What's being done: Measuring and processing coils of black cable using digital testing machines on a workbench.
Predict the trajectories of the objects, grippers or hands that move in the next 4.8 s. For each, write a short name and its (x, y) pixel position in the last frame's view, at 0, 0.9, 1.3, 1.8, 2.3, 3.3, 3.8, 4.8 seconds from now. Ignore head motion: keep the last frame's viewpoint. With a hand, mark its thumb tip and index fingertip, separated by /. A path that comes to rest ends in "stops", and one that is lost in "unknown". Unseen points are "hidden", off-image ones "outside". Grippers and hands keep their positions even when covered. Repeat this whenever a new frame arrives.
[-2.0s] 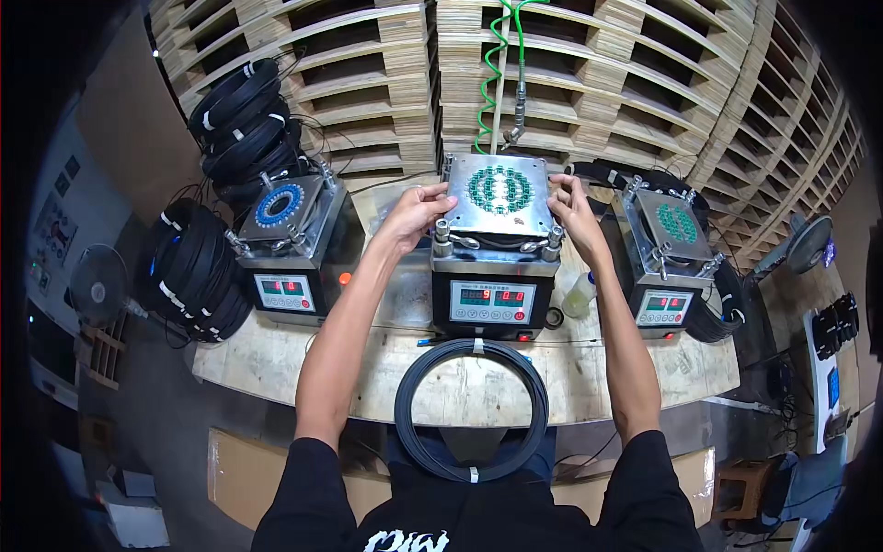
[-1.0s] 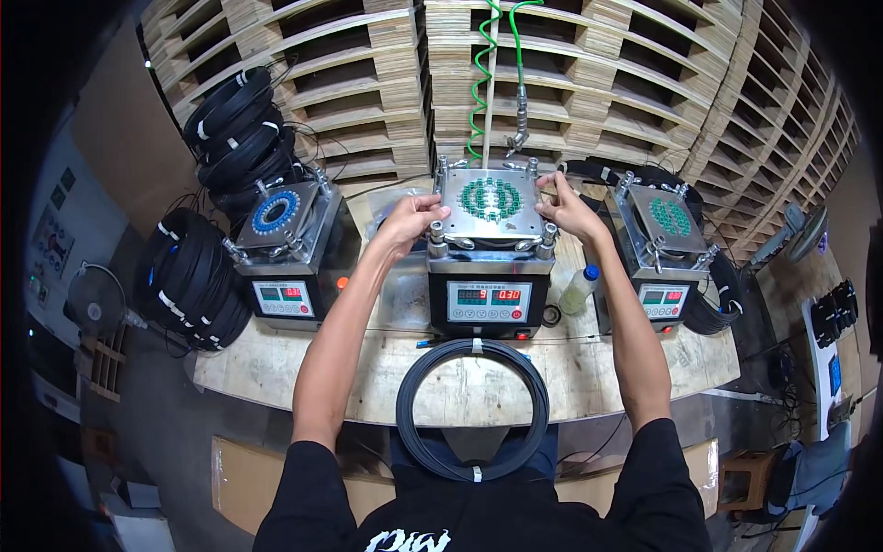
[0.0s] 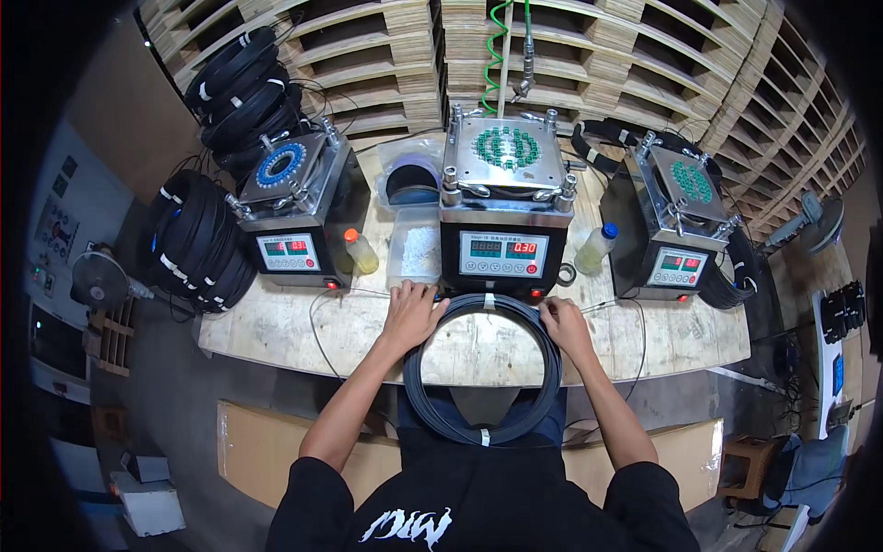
black cable coil with white tape and blue connectors: (481, 368) (413, 376) (245, 306) (234, 216) (244, 224) (245, 226) (234, 219) (242, 215)
left hand: (448, 303)/(433, 288) (361, 338)/(342, 321) (220, 277)/(201, 257) (236, 186)/(228, 174) (234, 188)/(246, 178) (249, 126)/(257, 118) (233, 117)/(241, 113) (283, 120)/(291, 116)
right hand: (544, 308)/(547, 304) (475, 331)/(472, 293) (334, 274)/(319, 218) (300, 175)/(316, 148) (301, 174)/(327, 151) (267, 136)/(269, 132) (284, 128)/(295, 114) (289, 92)/(297, 98)

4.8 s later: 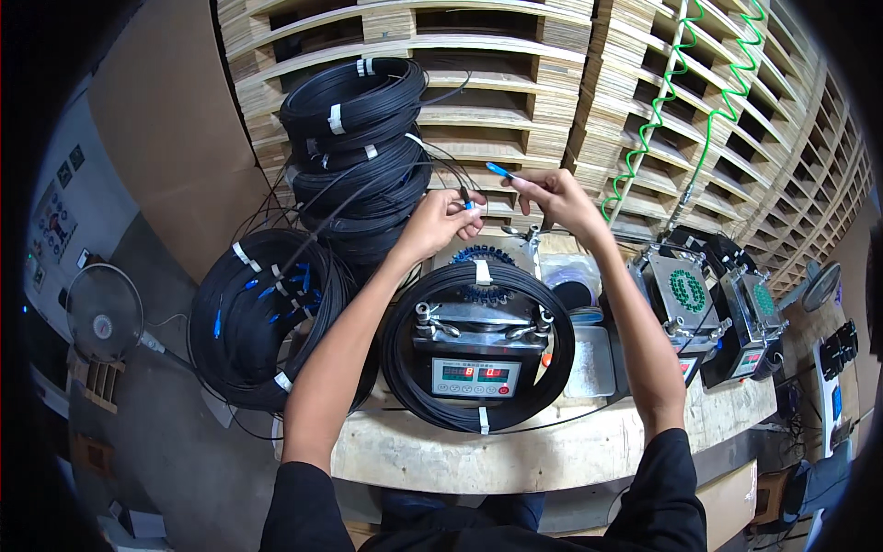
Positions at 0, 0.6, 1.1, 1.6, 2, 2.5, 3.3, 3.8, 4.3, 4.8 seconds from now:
left hand: (478, 209)/(482, 206) (476, 220)/(477, 216) (474, 233)/(472, 235) (473, 236)/(465, 235) (471, 239)/(463, 237) (479, 242)/(469, 240) stops
right hand: (514, 183)/(508, 190) (514, 229)/(504, 218) (509, 245)/(506, 238) (498, 241)/(490, 228) (494, 246)/(492, 235) (526, 247)/(518, 236) (510, 252)/(502, 242) (491, 252)/(500, 246) stops

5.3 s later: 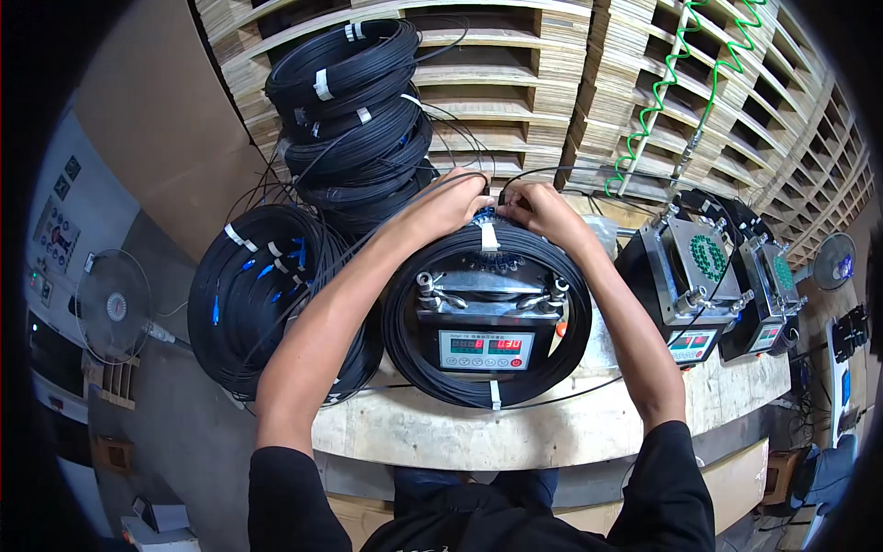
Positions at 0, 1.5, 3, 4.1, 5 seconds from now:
left hand: (491, 202)/(480, 193) (421, 144)/(469, 173) (431, 170)/(424, 162) (433, 169)/(436, 176) (458, 308)/(437, 303)
right hand: (499, 211)/(511, 205) (555, 138)/(531, 165) (567, 184)/(563, 197) (561, 179)/(556, 187) (557, 307)/(559, 280)

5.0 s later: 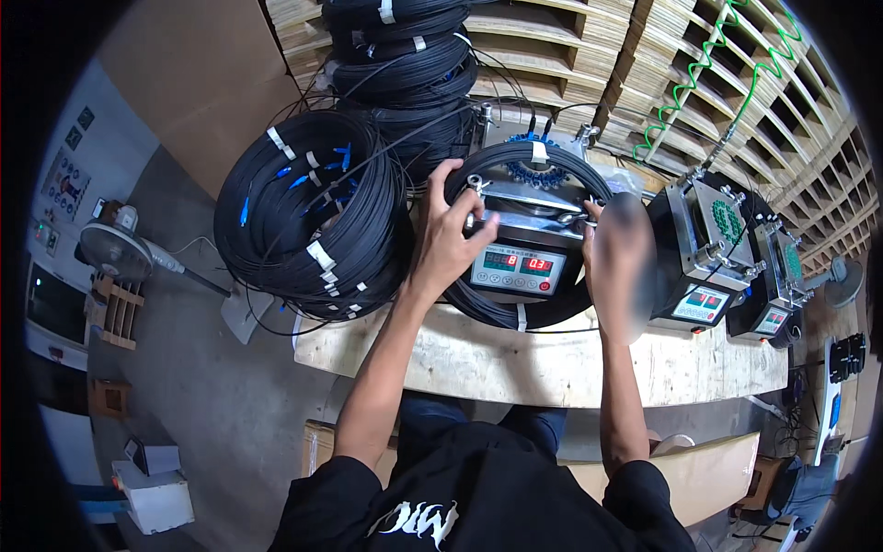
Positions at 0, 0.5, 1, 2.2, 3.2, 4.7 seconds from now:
left hand: (498, 220)/(478, 213) (464, 202)/(454, 200) (453, 207)/(443, 206) stops
right hand: (591, 233)/(595, 207) (585, 244)/(592, 222) (588, 247)/(594, 225) (576, 246)/(595, 236) (609, 240)/(616, 237) (603, 239)/(620, 248)

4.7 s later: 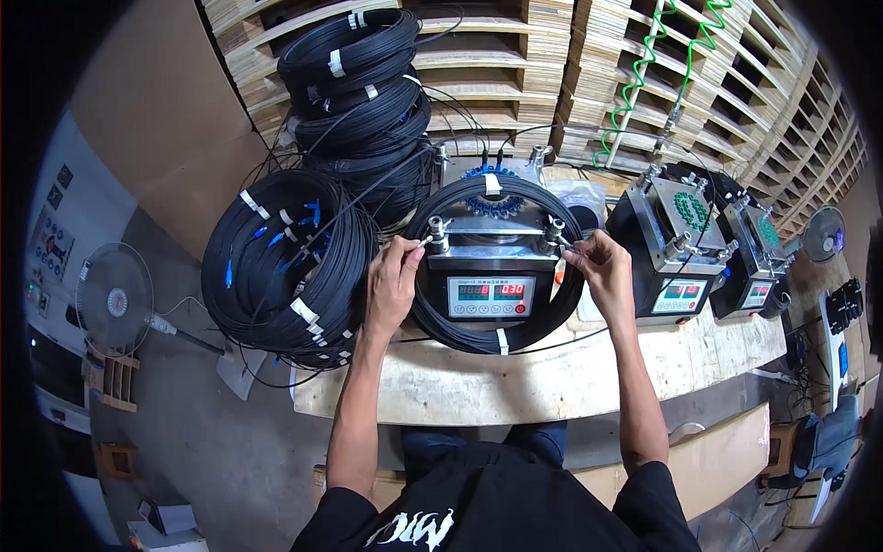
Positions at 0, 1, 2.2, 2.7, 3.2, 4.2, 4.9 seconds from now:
left hand: (419, 247)/(413, 246) (414, 271)/(406, 246) (418, 274)/(405, 248) (422, 256)/(402, 235) (423, 257)/(414, 252) (439, 139)/(445, 141) (423, 175)/(431, 174)
right hand: (568, 253)/(587, 258) (500, 357)/(512, 344) (487, 365)/(502, 349) (569, 264)/(584, 253) (570, 247)/(581, 255) (554, 145)/(546, 154) (575, 184)/(558, 177)

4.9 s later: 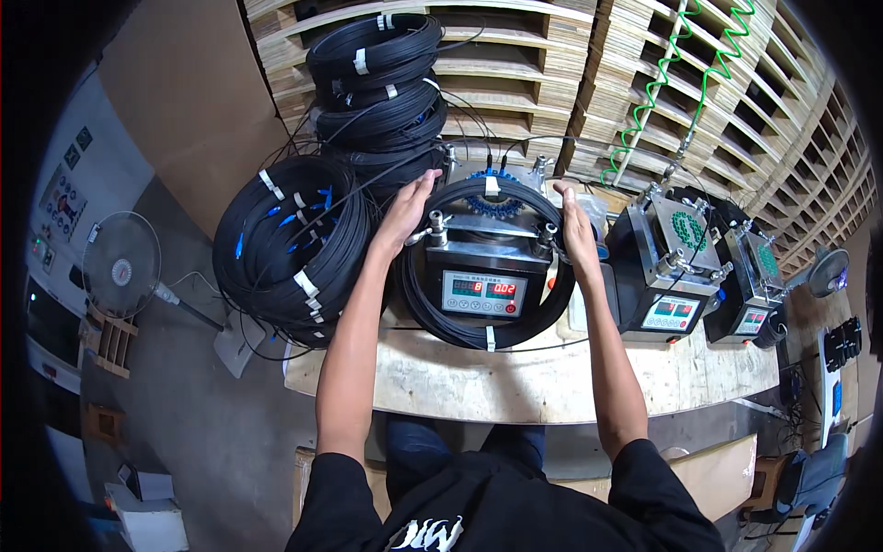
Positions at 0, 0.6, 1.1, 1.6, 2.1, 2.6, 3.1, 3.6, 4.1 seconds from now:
left hand: (429, 173)/(438, 174) (430, 174)/(442, 178) (435, 178)/(438, 176) (435, 178)/(445, 182) (437, 181)/(454, 189) (415, 161)/(433, 168) (441, 143)/(452, 165) (426, 142)/(438, 161) (413, 138)/(410, 150)
right hand: (571, 194)/(558, 188) (569, 198)/(552, 193) (570, 196)/(549, 191) (570, 197)/(549, 193) (558, 203)/(543, 199) (562, 188)/(554, 176) (545, 149)/(527, 163) (585, 161)/(559, 167) (587, 162)/(567, 166)

